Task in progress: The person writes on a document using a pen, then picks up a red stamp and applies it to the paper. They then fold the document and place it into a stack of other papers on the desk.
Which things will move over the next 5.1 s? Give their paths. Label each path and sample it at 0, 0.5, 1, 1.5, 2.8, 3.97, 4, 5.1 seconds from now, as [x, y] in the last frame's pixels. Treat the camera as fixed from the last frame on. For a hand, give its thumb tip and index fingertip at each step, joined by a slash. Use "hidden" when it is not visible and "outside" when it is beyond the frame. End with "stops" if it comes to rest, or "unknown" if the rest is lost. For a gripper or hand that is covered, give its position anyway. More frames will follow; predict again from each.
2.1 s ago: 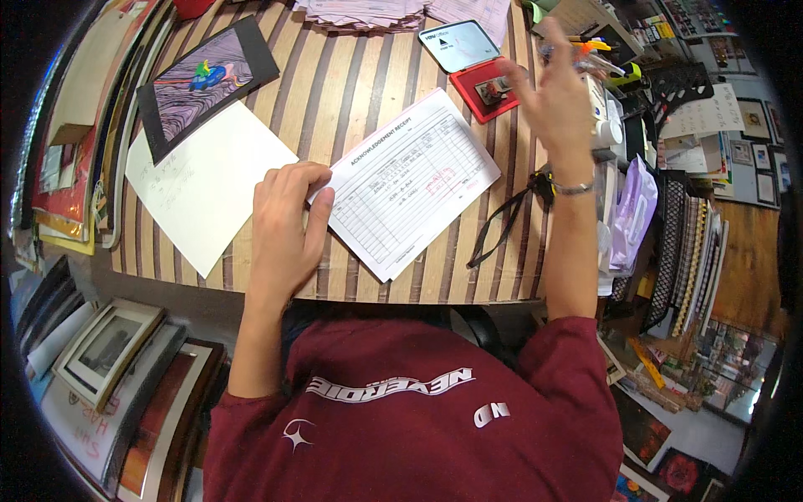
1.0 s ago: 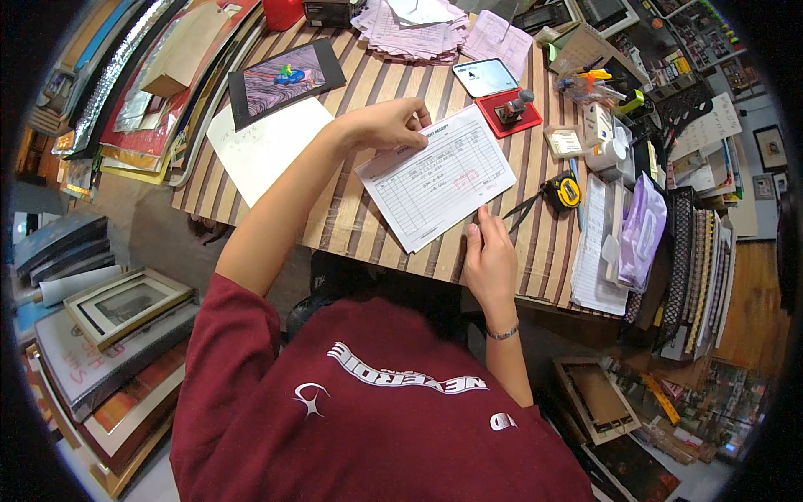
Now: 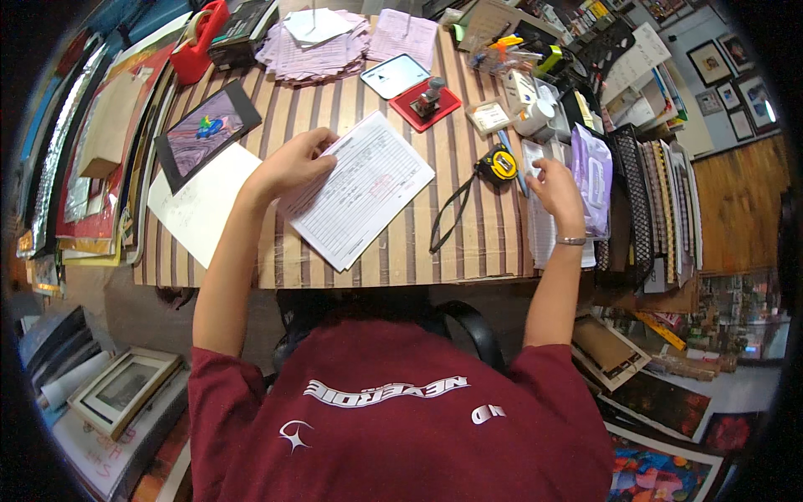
white receipt pad: [359, 190] [363, 184] [356, 185] [355, 186] [354, 187] [346, 186] [346, 186] [196, 116]
light blue pen: [509, 153] [561, 204] [407, 232] [401, 242] [399, 239] [445, 242] [439, 244] [433, 266]
left hand: [334, 162]/[338, 148] [327, 207]/[319, 180] [346, 268]/[342, 253] [344, 268]/[345, 253] [344, 267]/[342, 256] [308, 214]/[306, 196] [301, 189]/[300, 171] [165, 151]/[164, 129]
right hand: [534, 173]/[536, 168] [531, 192]/[534, 185] [379, 228]/[378, 220] [374, 241]/[372, 241] [385, 231]/[381, 232] [436, 208]/[427, 194] [432, 212]/[425, 196] [416, 228]/[409, 197]

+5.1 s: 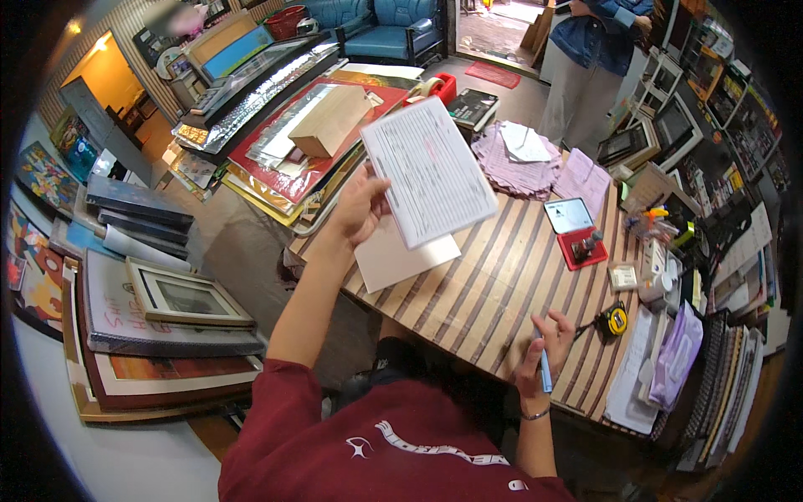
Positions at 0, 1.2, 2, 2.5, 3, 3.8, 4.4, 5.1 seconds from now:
white receipt pad: [429, 172] [365, 75] [356, 72] [365, 81] stops
light blue pen: [545, 366] [377, 41] [379, 73] [376, 72] [378, 64] [357, 44] hidden hidden
rubber stamp with grey handle: [585, 246] [585, 246] [585, 246] [585, 246] [585, 246] [585, 246] [587, 272] [625, 328]
left hand: [388, 178]/[391, 161] [350, 81]/[349, 88] [344, 96]/[348, 90] [366, 94]/[367, 90] [274, 134]/[276, 128] [299, 183]/[304, 180] [554, 228]/[551, 213] [565, 264]/[571, 237]
right hand: [543, 337]/[547, 314] [398, 91]/[400, 101] [398, 88]/[401, 94] [396, 86]/[404, 92] [396, 78]/[400, 84] [536, 243]/[537, 252] [600, 282]/[591, 282] [635, 352]/[622, 329]

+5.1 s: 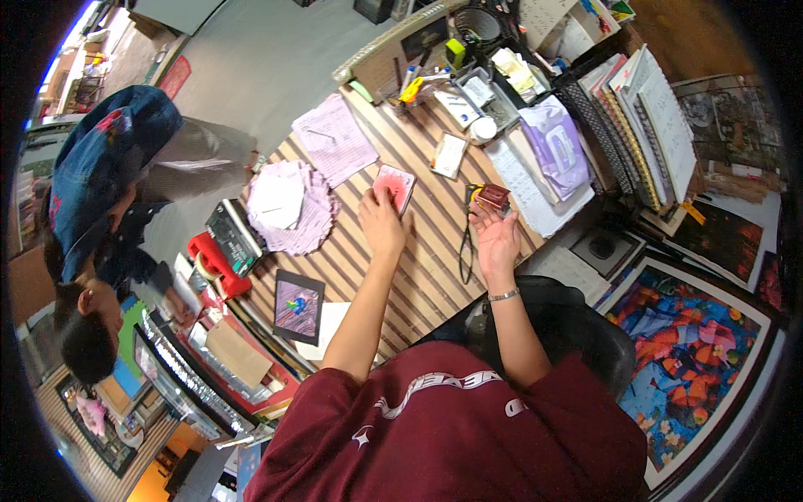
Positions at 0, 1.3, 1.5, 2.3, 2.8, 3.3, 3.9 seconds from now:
rubber stamp with grey handle: [492, 198] [420, 120] stops
red ink pad with lid: [394, 188] [418, 131] stops
small clear plastic card box: [449, 156] [449, 156] [452, 158] [446, 204] [449, 214] [463, 214] [458, 192]
left hand: [404, 209]/[382, 190] [424, 167]/[407, 152] [461, 181]/[435, 156] [441, 226]/[432, 193] [445, 236]/[439, 201] [456, 236]/[452, 200] [449, 212]/[438, 183]
right hand: [517, 211]/[490, 198] [439, 114]/[452, 117] [483, 165]/[488, 173] [459, 209]/[450, 193] [461, 215]/[459, 203] [476, 217]/[480, 207] [488, 186]/[490, 181]

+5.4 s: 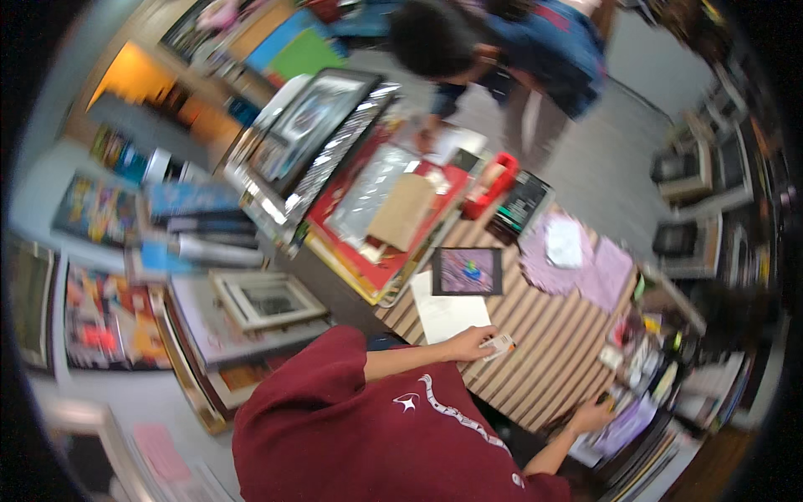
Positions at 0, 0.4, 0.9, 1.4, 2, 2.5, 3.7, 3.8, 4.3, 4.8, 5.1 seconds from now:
cream business card: [498, 346] [378, 306] [266, 335] [232, 304] [221, 250] [216, 262] [212, 228] [210, 219] [232, 179] stops
purple picture with black mat: [467, 271] [467, 271] [467, 271] [467, 271] [467, 271] [541, 298] [249, 133] [255, 134] [286, 151] [283, 152] [280, 151]
yellow and black tape measure: [606, 402] [555, 415] hidden hidden hidden hidden hidden hidden hidden hidden hidden
left hand: [493, 349]/[495, 339] [375, 313]/[373, 305] [267, 337]/[265, 331] [228, 297]/[234, 293] [221, 240]/[227, 244] [217, 252]/[223, 252] [214, 221]/[217, 222] [212, 212]/[215, 212] [233, 168]/[236, 170] stops
right hand: [602, 393]/[615, 397] [467, 332]/[472, 328] [276, 286]/[278, 284] [240, 266]/[249, 267] [452, 294]/[450, 295] [520, 305]/[528, 314] [242, 145]/[246, 144] [251, 144]/[254, 143] [281, 156]/[290, 157] stops

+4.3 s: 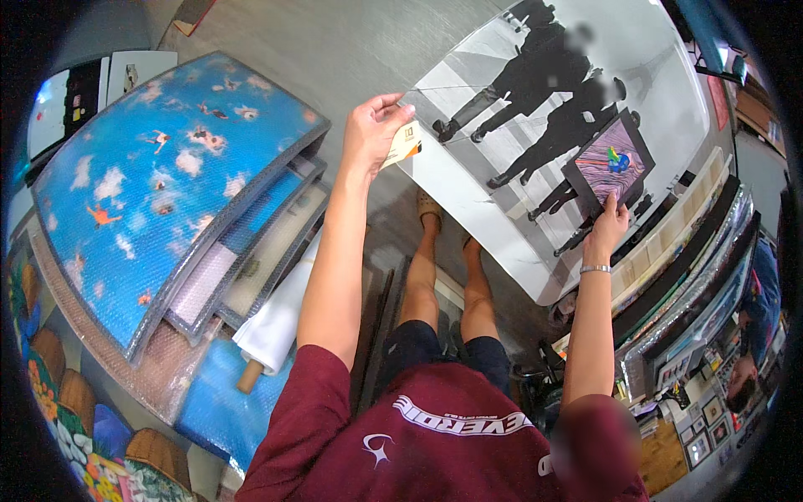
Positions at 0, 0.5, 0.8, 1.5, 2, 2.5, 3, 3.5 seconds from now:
cream business card: [403, 144] [412, 138] [413, 136] [545, 355] [631, 422] [621, 425] [612, 407] [595, 416]
left hand: [409, 107]/[400, 100] [420, 101]/[409, 102] [421, 102]/[408, 103] [568, 310]/[559, 313] [638, 420]/[636, 411] [622, 426]/[623, 420] [614, 405]/[617, 402] [599, 410]/[600, 408]
right hand: [613, 192]/[616, 194] [605, 190]/[616, 199] [603, 191]/[613, 201] [561, 399]/[575, 373] [631, 427]/[627, 425] [617, 436]/[615, 431] [673, 385]/[671, 381] [691, 324]/[693, 320]

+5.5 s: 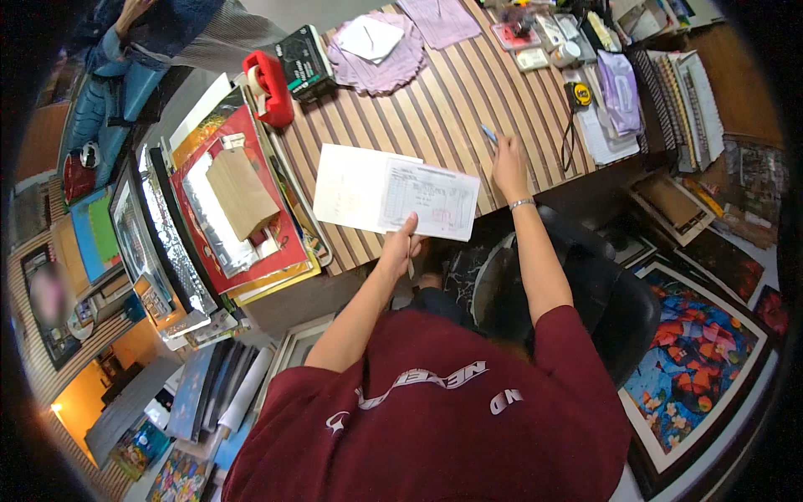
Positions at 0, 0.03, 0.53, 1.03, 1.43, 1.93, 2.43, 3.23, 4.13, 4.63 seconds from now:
white receipt pad: [429, 201] [429, 200] [423, 198] [426, 195] [428, 195] [429, 195] [429, 192] [425, 187] stops
left hand: [413, 216]/[418, 221] [414, 212]/[419, 218] [392, 217]/[376, 212] [396, 215]/[381, 208] [397, 214]/[382, 206] [401, 216]/[383, 204] [438, 217]/[426, 199] [458, 213]/[459, 202] stops
right hand: [496, 150]/[500, 139] [499, 150]/[502, 138] [470, 216]/[480, 202] [465, 215]/[477, 203] [464, 213]/[479, 201] [465, 212]/[478, 200] [470, 197]/[473, 200] [477, 197]/[469, 200] stops

